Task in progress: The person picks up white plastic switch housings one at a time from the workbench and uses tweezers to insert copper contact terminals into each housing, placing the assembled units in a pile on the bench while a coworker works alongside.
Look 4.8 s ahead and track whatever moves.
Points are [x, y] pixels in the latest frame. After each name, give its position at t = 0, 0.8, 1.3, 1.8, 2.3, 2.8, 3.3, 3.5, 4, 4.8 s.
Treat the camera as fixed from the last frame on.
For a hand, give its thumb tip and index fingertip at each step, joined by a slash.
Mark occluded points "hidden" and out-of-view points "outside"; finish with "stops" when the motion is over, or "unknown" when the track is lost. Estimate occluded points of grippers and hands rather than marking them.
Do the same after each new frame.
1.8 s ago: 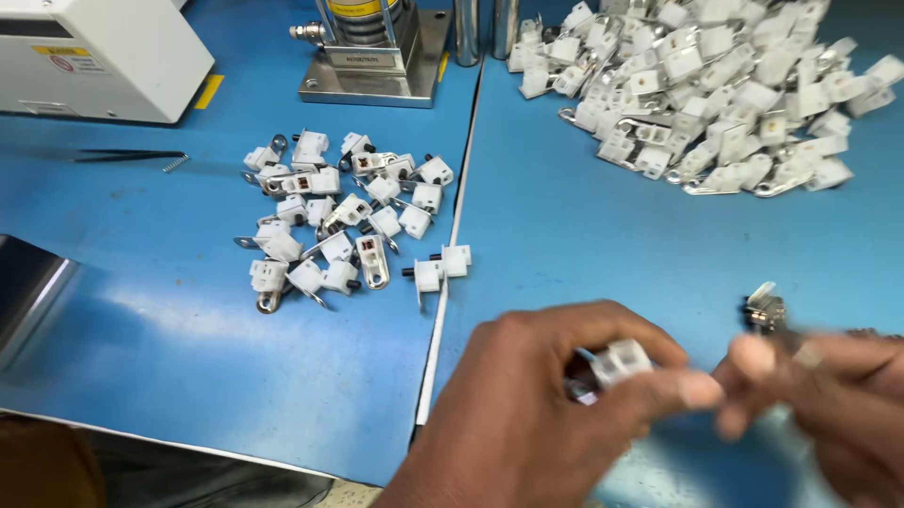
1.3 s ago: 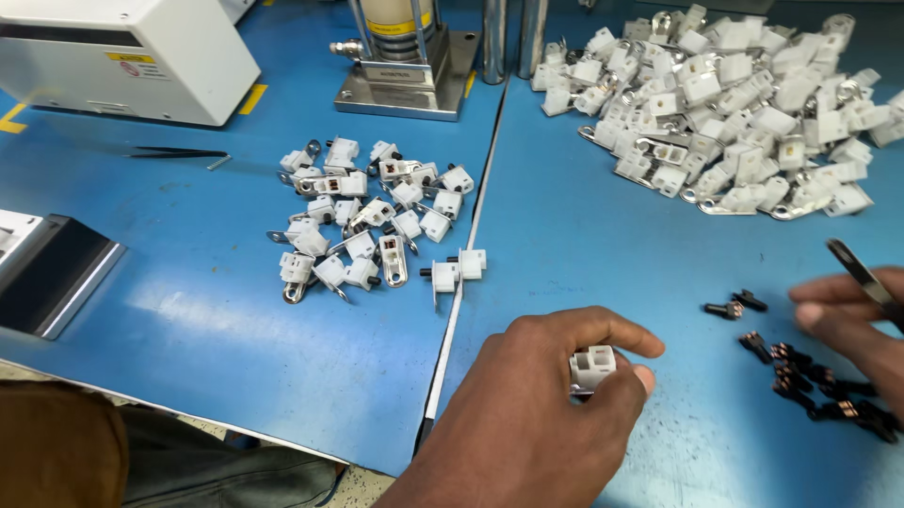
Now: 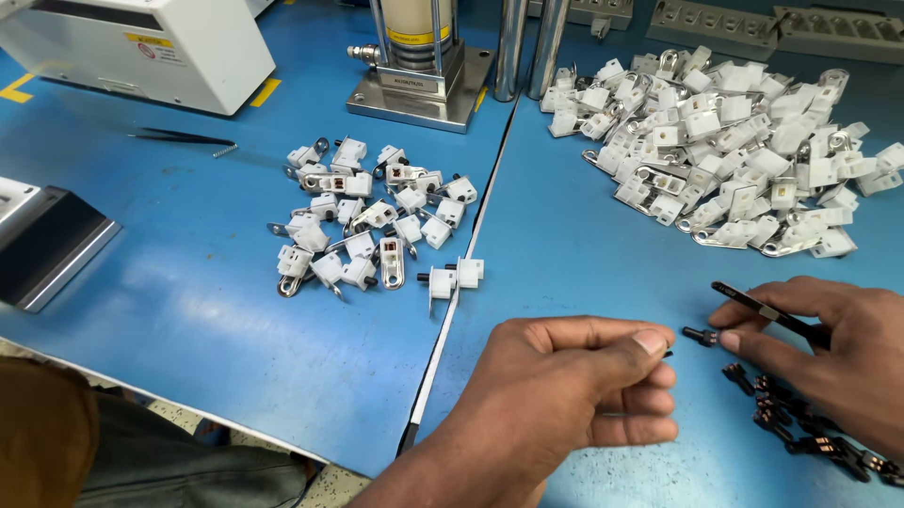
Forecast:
black tweezers: [770, 313] [785, 329] [799, 366] [789, 351] [787, 358] outside [783, 359] [842, 290] [756, 282] [727, 264]
white switch housing: hidden [599, 346] [573, 374] [543, 321] [610, 358] [665, 389] [647, 379] [670, 358] [642, 343] [536, 301]
black and copper contact terminal: [665, 353] [765, 300] [789, 345] [730, 332] [681, 378] [725, 358] [665, 356] [688, 347] hidden hidden
left hand: [654, 338]/[671, 358] [731, 323]/[726, 316] [749, 368]/[733, 353] [690, 335]/[681, 338] [636, 347]/[592, 405] [680, 423]/[658, 410] [691, 396]/[669, 374] [695, 393]/[668, 362] [673, 378]/[652, 361] [635, 323]/[607, 277]
right hand: [738, 346]/[735, 331] [791, 286]/[753, 296] [804, 317]/[771, 330] [744, 318]/[699, 330] [693, 349]/[702, 343] [754, 349]/[775, 376] [720, 347]/[736, 336] [885, 236]/[862, 216] [698, 264]/[678, 270] [681, 318]/[679, 268]

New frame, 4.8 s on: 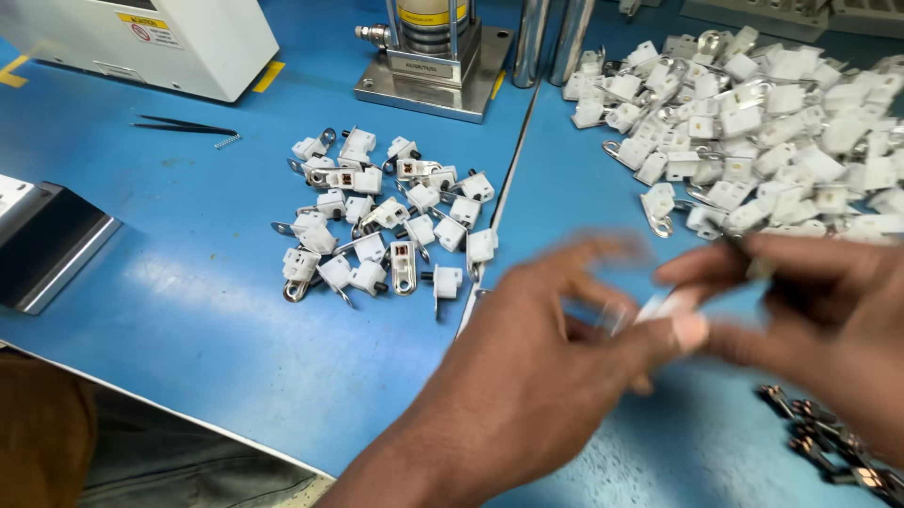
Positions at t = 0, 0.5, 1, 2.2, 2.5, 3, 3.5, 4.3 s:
black tweezers: [760, 268] [845, 301] [778, 336] [852, 305] [842, 290] [730, 207] [777, 315] hidden
white switch housing: [560, 314] [504, 286] stops
white switch housing: [661, 309] [653, 397] [669, 427] [706, 356] [708, 337] [540, 337] [538, 331] [536, 321]
white switch housing: hidden hidden hidden [714, 222] [714, 222] [728, 223] [682, 357] [691, 410]
black and copper contact terminal: hidden [740, 306] [710, 406] [747, 360] [745, 336] hidden hidden hidden
left hand: [667, 341]/[634, 284] [686, 438]/[668, 393] [684, 450]/[703, 402] [745, 407]/[718, 375] [753, 387]/[724, 368] [563, 374]/[548, 356] [668, 364]/[621, 279] [759, 456]/[720, 405]
right hand: [706, 323]/[706, 270] [738, 314]/[749, 305] [714, 408]/[752, 397] outside/[834, 219] [872, 172]/[761, 212] [686, 225]/[724, 197] [703, 310]/[705, 309] [801, 306]/[793, 299]

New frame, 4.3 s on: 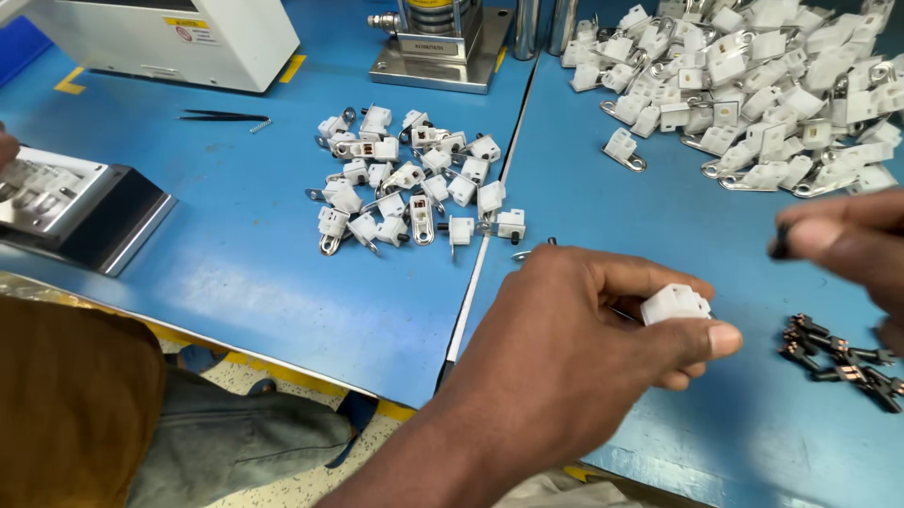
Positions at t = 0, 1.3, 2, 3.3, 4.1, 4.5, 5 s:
black tweezers: hidden outside [733, 133] outside [886, 124] [867, 150] [830, 164]
white switch housing: [675, 305] [766, 385] [528, 335] [462, 233] stops
white switch housing: hidden hidden hidden [714, 279] [740, 244] [727, 238] [551, 308]
black and copper contact terminal: [781, 241] [795, 370] hidden hidden hidden hidden hidden
black and copper contact terminal: hidden hidden hidden [787, 239] [753, 238] [744, 233] hidden
left hand: [736, 340]/[710, 315] [874, 478]/[822, 423] [566, 308]/[509, 313] [754, 315]/[722, 306] [771, 284]/[738, 276] [770, 279]/[733, 273] [581, 323]/[532, 332]
right hand: [803, 248]/[796, 244] outside [699, 154]/[693, 152] [818, 226]/[806, 224] outside/[882, 2] outside/[858, 36] [802, 203]/[820, 166]

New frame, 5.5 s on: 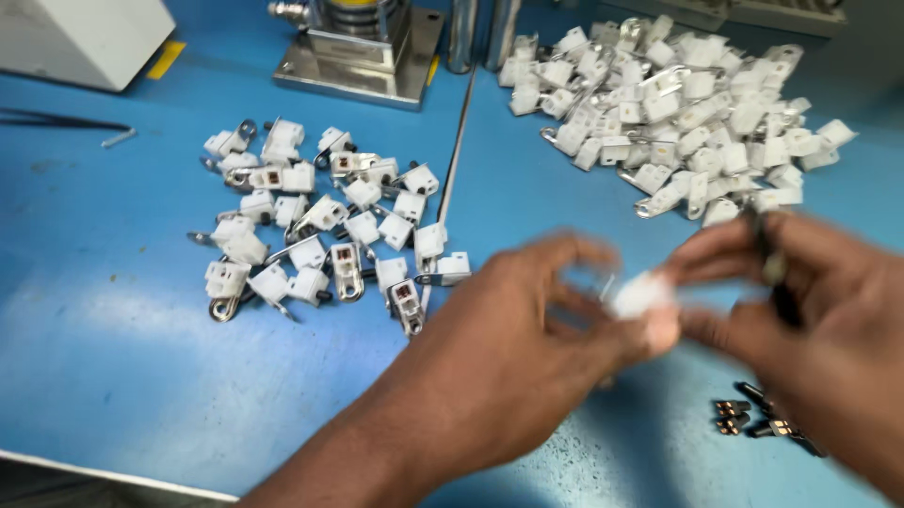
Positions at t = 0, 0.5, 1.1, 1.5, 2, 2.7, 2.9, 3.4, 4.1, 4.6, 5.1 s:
black tweezers: [774, 268] [766, 409] [820, 309] [863, 267] [774, 286] [785, 257] [776, 298] [699, 166] [807, 328] [902, 289] [806, 305]
white switch housing: [638, 295] [627, 381] [632, 316] [637, 313] [664, 327] [667, 310] [690, 316] [512, 337] hidden hidden hidden
white switch housing: hidden hidden hidden hidden hidden hidden hidden [676, 201] [628, 354] [647, 317] [620, 288]
black and copper contact terminal: hidden [706, 400] [673, 305] [676, 317] [702, 331] hidden hidden hidden hidden hidden hidden
black and copper contact terminal: hidden hidden hidden [714, 366] [714, 366] [714, 366] [714, 366] [714, 366] [698, 361] [706, 293] [671, 301]
left hand: [636, 335]/[612, 312] [658, 427]/[627, 405] [676, 358]/[652, 335] [665, 359]/[642, 333] [688, 375]/[659, 357] [733, 348]/[692, 321] [754, 353]/[718, 315] [539, 347]/[512, 322] [652, 383]/[630, 375] [673, 350]/[646, 342] [653, 318]/[630, 286]
right hand: [676, 315]/[707, 270] [709, 427]/[713, 398] [721, 327]/[719, 307] outside/[852, 125] [870, 180]/[726, 155] [883, 171]/[772, 134] [867, 196]/[698, 180] [680, 212]/[696, 183] [720, 364]/[727, 331] [734, 275]/[721, 285] [780, 261]/[759, 266]

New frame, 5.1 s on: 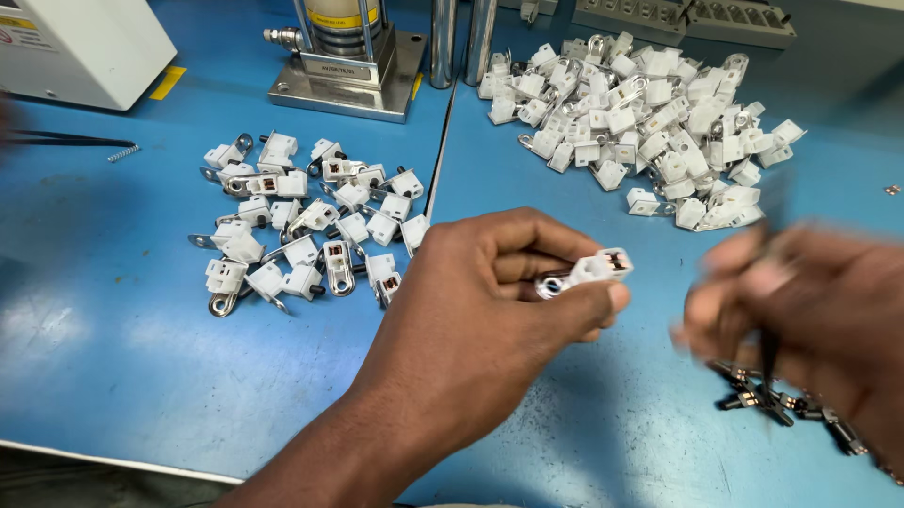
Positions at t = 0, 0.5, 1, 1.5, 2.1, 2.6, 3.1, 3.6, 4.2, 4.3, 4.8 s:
black tweezers: [770, 289] [760, 208] [728, 201] [759, 184] [668, 310] [775, 336] [794, 302] [755, 270] [729, 309] [799, 252] [751, 251]
white switch housing: [590, 271] [605, 281] [606, 271] [555, 328] hidden hidden hidden hidden hidden hidden hidden
white switch housing: [646, 203] [646, 203] [646, 203] [646, 203] [570, 313] [602, 345] [606, 337] [607, 336] [618, 341] [623, 336] [649, 318]
black and copper contact terminal: hidden hidden hidden hidden hidden [717, 366] [707, 301] [642, 336] [625, 337] [628, 331] [657, 311]
left hand: [619, 294]/[601, 271] [630, 316]/[610, 296] [634, 297]/[613, 280] [579, 346]/[552, 359] [598, 325]/[565, 326] [627, 380]/[620, 351] [634, 372]/[624, 351] [630, 374]/[626, 338] [638, 383]/[625, 346] [652, 374]/[632, 337] [682, 359]/[661, 337]
right hand: [743, 249]/[727, 256] [835, 83]/[740, 81] [798, 117]/[713, 101] [707, 184]/[693, 186] [613, 373]/[619, 327] [722, 366]/[745, 363] [706, 317]/[734, 311] [666, 336]/[698, 320] [694, 273]/[678, 281] [781, 193]/[737, 217] [832, 141]/[770, 138]

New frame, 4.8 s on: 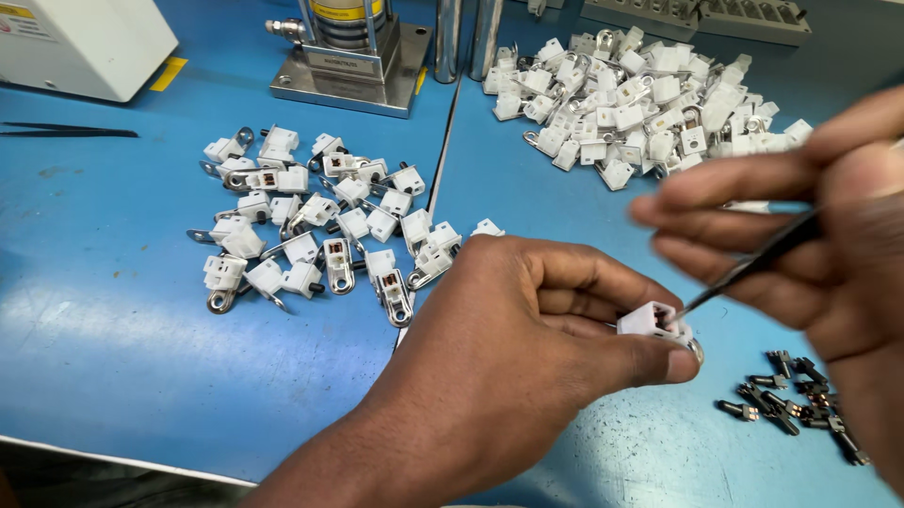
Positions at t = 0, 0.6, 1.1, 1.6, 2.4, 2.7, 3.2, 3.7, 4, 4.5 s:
black tweezers: [763, 257] [806, 193] [753, 275] [790, 405] [786, 309] [703, 311] [796, 263] [736, 300] [829, 190] [780, 212]
white switch housing: [655, 323] [523, 334] hidden hidden hidden hidden hidden hidden hidden hidden
white switch housing: [696, 216] [696, 216] [669, 289] [639, 384] [646, 378] [618, 361] [636, 348] [637, 338] [511, 319] [406, 244]
black and copper contact terminal: [736, 411] [736, 411] [736, 411] [734, 402] [698, 379] [696, 380] [691, 386] hidden hidden hidden
left hand: [689, 367]/[667, 343] [553, 364]/[541, 364] [622, 327]/[588, 281] [679, 429]/[646, 416] [681, 407]/[678, 376] [654, 402]/[645, 378] [682, 394]/[650, 361] [669, 387]/[653, 357] [536, 343]/[506, 357] [430, 259]/[387, 233]
right hand: [852, 144]/[786, 139] [753, 181]/[748, 187] [681, 331]/[695, 312] [738, 414]/[748, 391] [690, 396]/[725, 376] [662, 359]/[686, 363] [867, 181]/[824, 164] [790, 208]/[747, 195] [773, 209]/[784, 199] [726, 242]/[798, 224]

